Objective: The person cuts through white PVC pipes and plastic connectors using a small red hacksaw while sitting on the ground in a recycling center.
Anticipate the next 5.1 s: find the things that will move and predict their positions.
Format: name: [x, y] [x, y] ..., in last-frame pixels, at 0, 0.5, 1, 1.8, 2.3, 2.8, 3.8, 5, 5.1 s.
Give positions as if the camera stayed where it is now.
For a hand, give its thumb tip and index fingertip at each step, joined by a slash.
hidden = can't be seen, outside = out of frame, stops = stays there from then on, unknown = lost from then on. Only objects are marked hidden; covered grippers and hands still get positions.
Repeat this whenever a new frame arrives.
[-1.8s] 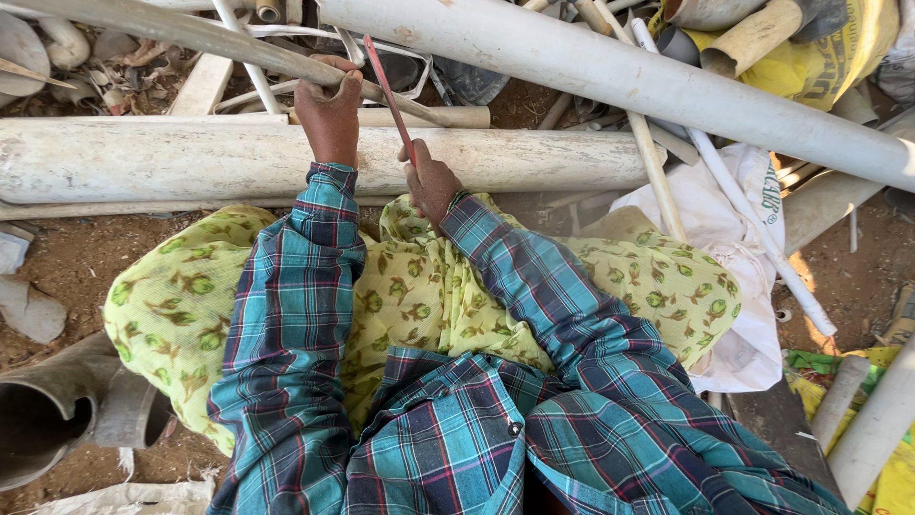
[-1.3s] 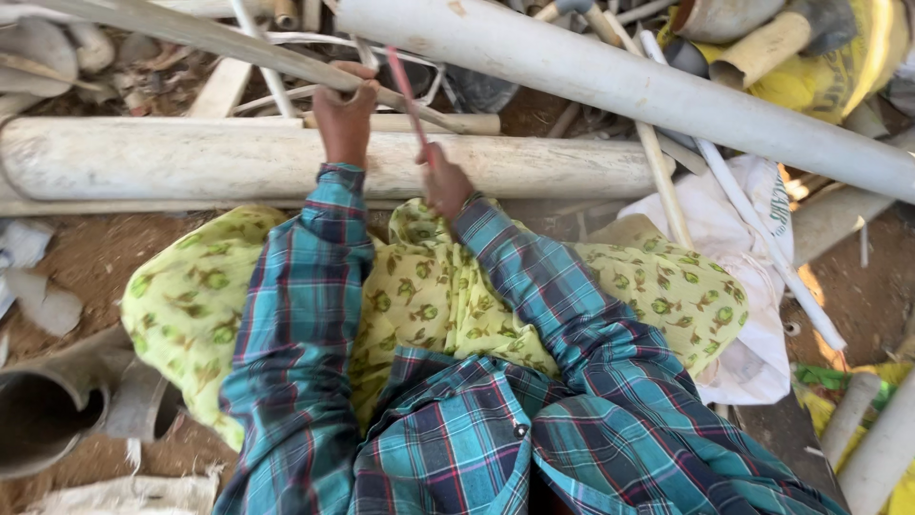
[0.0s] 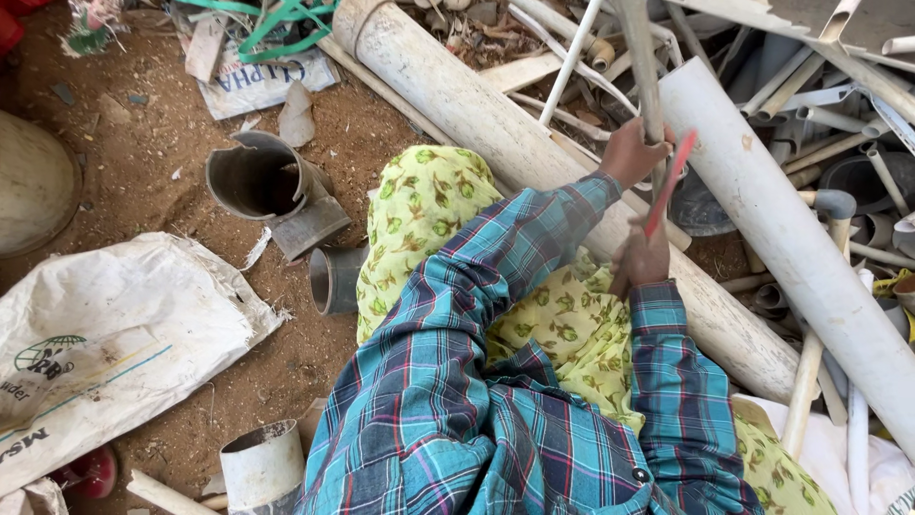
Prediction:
long thin grey PVC pipe: [648, 89] [651, 101] [650, 112] [622, 105] [647, 108] [646, 112] [659, 118] [635, 109] [645, 108]
small red hacksaw blade: [662, 197] [661, 190] [658, 194] [657, 219] [665, 215] [669, 202] [671, 197] [673, 235] [673, 225]
left hand: [669, 147]/[665, 145] [668, 150]/[666, 145] [667, 152]/[663, 146] [647, 159]/[652, 155] [676, 161]/[666, 140] [671, 173]/[663, 163] [682, 172]/[674, 166] [675, 164]/[664, 159] [679, 168]/[668, 158]
right hand: [635, 230]/[632, 225] [632, 233]/[631, 223] [630, 232]/[629, 224] [634, 233]/[631, 229] [639, 234]/[637, 229] [639, 231]/[637, 227] [640, 227]/[635, 223] [653, 239]/[648, 240] [650, 236]/[647, 234]

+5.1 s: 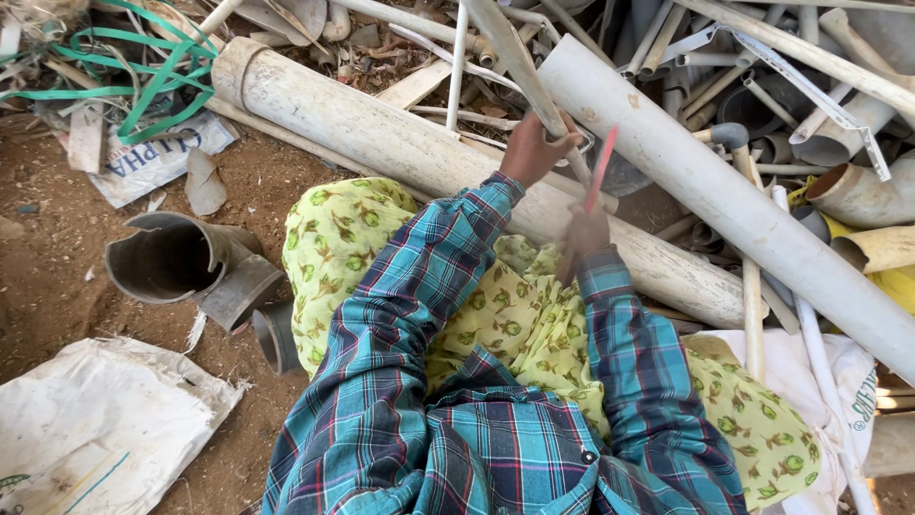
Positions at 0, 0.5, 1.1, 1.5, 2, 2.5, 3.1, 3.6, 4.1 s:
long thin grey PVC pipe: [533, 89] [532, 83] [548, 96] [542, 98] [548, 93] [543, 91] [535, 98] [511, 102] [521, 94]
small red hacksaw blade: [593, 190] [591, 190] [579, 165] [587, 178] [588, 168] [582, 160] [592, 175] [591, 192] [580, 200]
left hand: [580, 138]/[568, 131] [574, 126]/[568, 126] [582, 132]/[572, 127] [578, 134]/[572, 130] [580, 137]/[575, 131] [573, 134]/[569, 130] [572, 143]/[571, 139] [565, 158]/[563, 149] [562, 103]/[557, 94]
right hand: [575, 206]/[574, 205] [574, 207]/[572, 207] [562, 209]/[555, 206] [568, 207]/[563, 206] [567, 203]/[563, 201] [564, 201]/[558, 198] [576, 202]/[571, 202] [574, 211]/[570, 211] [564, 211]/[559, 213]

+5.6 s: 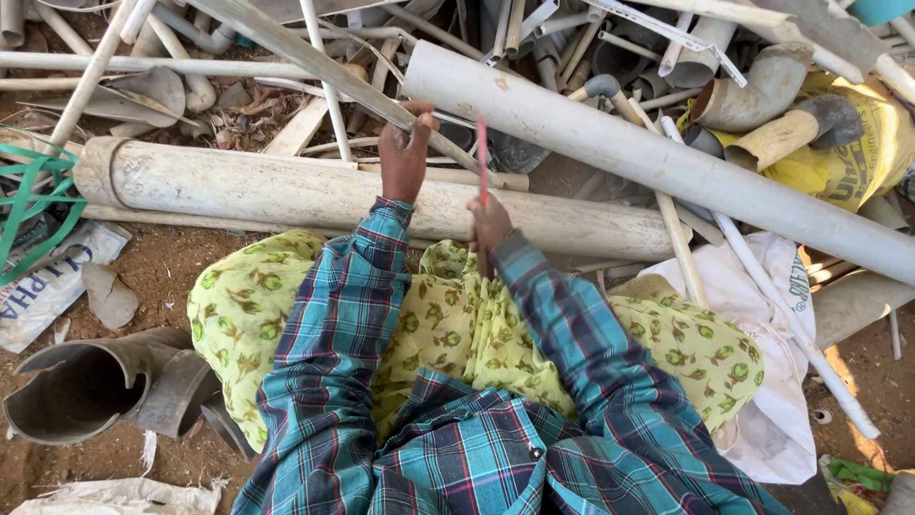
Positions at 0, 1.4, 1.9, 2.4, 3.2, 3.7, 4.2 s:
long thin grey PVC pipe: [336, 79] [341, 80] [336, 78] [337, 77] [349, 84] [269, 89] [331, 93]
small red hacksaw blade: [483, 183] [493, 189] [490, 179] [488, 175] [489, 184] [464, 168] [473, 161]
left hand: [426, 114]/[430, 111] [429, 115]/[419, 85] [436, 121]/[427, 89] [436, 122]/[426, 87] [439, 124]/[416, 70] [384, 113]/[378, 90] [414, 111]/[412, 97]

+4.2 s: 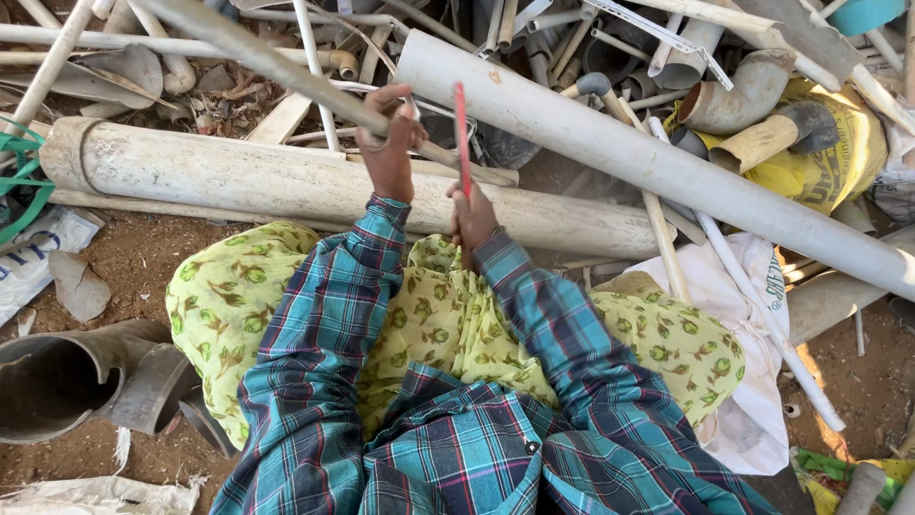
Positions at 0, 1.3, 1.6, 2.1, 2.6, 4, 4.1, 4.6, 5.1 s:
long thin grey PVC pipe: [322, 90] [318, 92] [295, 87] [292, 86] [305, 88] [284, 102] [300, 102] [317, 98] [263, 79]
small red hacksaw blade: [465, 160] [440, 171] [477, 194] [467, 188] [455, 176] [472, 196] [439, 168] [449, 172] [447, 180]
left hand: [405, 110]/[404, 96] [378, 89]/[381, 97] [367, 92]/[345, 73] [368, 92]/[349, 76] [370, 91]/[350, 76] [350, 92]/[362, 86] [359, 92]/[372, 87] [369, 94]/[341, 72] [370, 85]/[348, 67]
right hand: [459, 192]/[452, 196] [439, 207]/[433, 209] [467, 210]/[467, 212] [458, 211]/[456, 214] [450, 209]/[448, 212] [465, 210]/[463, 207] [442, 212]/[438, 216] stops

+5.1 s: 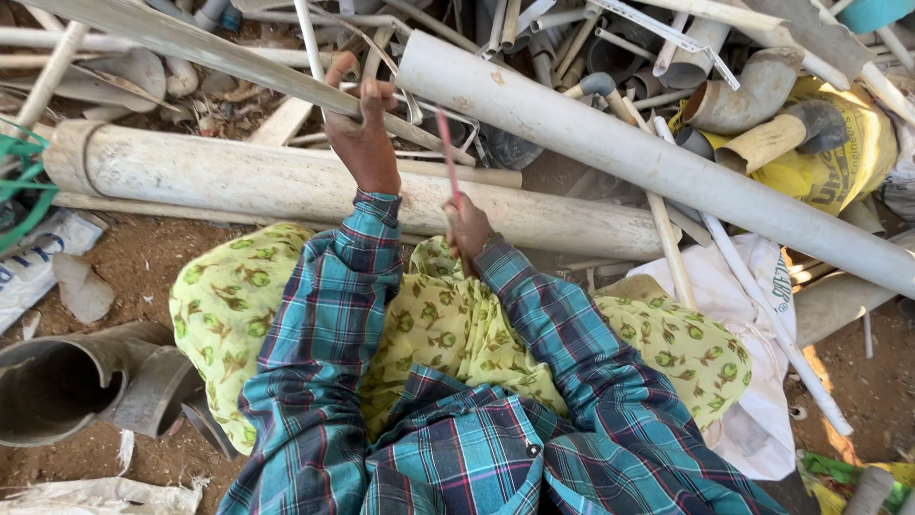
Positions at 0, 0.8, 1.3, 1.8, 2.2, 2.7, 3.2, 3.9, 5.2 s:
long thin grey PVC pipe: [265, 74] [247, 94] [248, 88] [248, 91] [246, 92] [251, 91] [251, 92] [271, 88] [315, 99]
small red hacksaw blade: [452, 175] [477, 185] [478, 187] [475, 185] [480, 177] [488, 173] [489, 173] [430, 153] [467, 177]
left hand: [373, 79]/[350, 61] [321, 85]/[306, 75] [330, 83]/[315, 74] [328, 89]/[315, 78] [331, 87]/[316, 74] [339, 86]/[325, 73] [337, 87]/[324, 77] [352, 88]/[345, 75] [344, 89]/[314, 71]
right hand: [450, 208]/[447, 210] [465, 202]/[464, 205] [468, 206]/[469, 204] [462, 199]/[464, 205] [469, 197]/[469, 200] [476, 194]/[473, 201] [474, 198]/[484, 188] [446, 200]/[437, 205] [469, 207]/[468, 214]

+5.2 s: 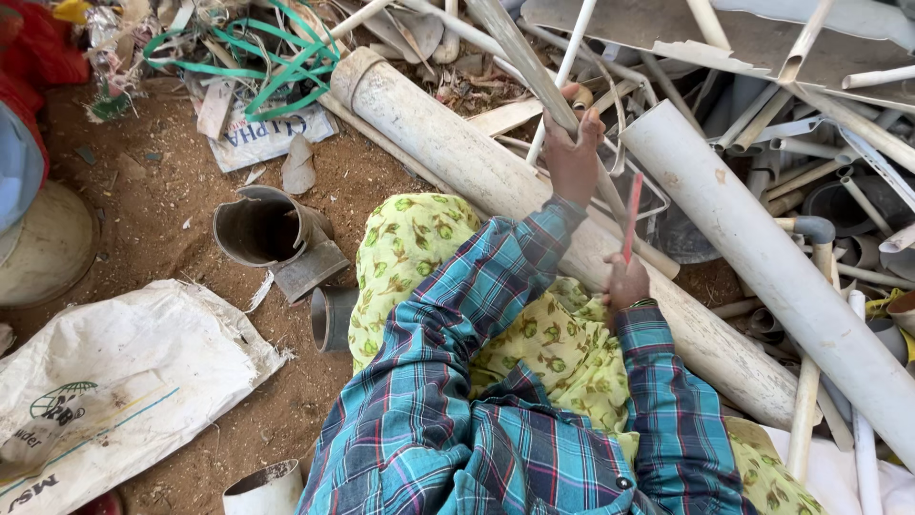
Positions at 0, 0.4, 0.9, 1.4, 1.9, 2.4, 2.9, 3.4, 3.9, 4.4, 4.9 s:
long thin grey PVC pipe: [560, 109] [529, 96] [536, 92] [532, 100] [541, 97] [537, 97] [545, 97] [546, 93] [543, 95] [549, 92] [565, 100]
small red hacksaw blade: [629, 232] [618, 233] [620, 228] [626, 242] [624, 236] [608, 214] [620, 207] [622, 217] [623, 231] [613, 221] [610, 208]
left hand: [591, 111]/[573, 86] [561, 97]/[542, 76] [569, 92]/[551, 72] [567, 93]/[550, 71] [570, 95]/[559, 74] [568, 97]/[561, 77] [577, 99]/[567, 82] [569, 90]/[555, 69] [567, 94]/[551, 64] [570, 87]/[554, 62] [582, 87]/[552, 71]
right hand: [616, 260]/[610, 265] [609, 260]/[601, 264] [610, 257]/[600, 262] [609, 260]/[599, 265] [609, 255]/[602, 259] [596, 248]/[585, 250] [603, 244]/[594, 248] [606, 251]/[598, 253] [602, 252]/[598, 259] [595, 248]/[592, 250] [598, 252]/[588, 253]

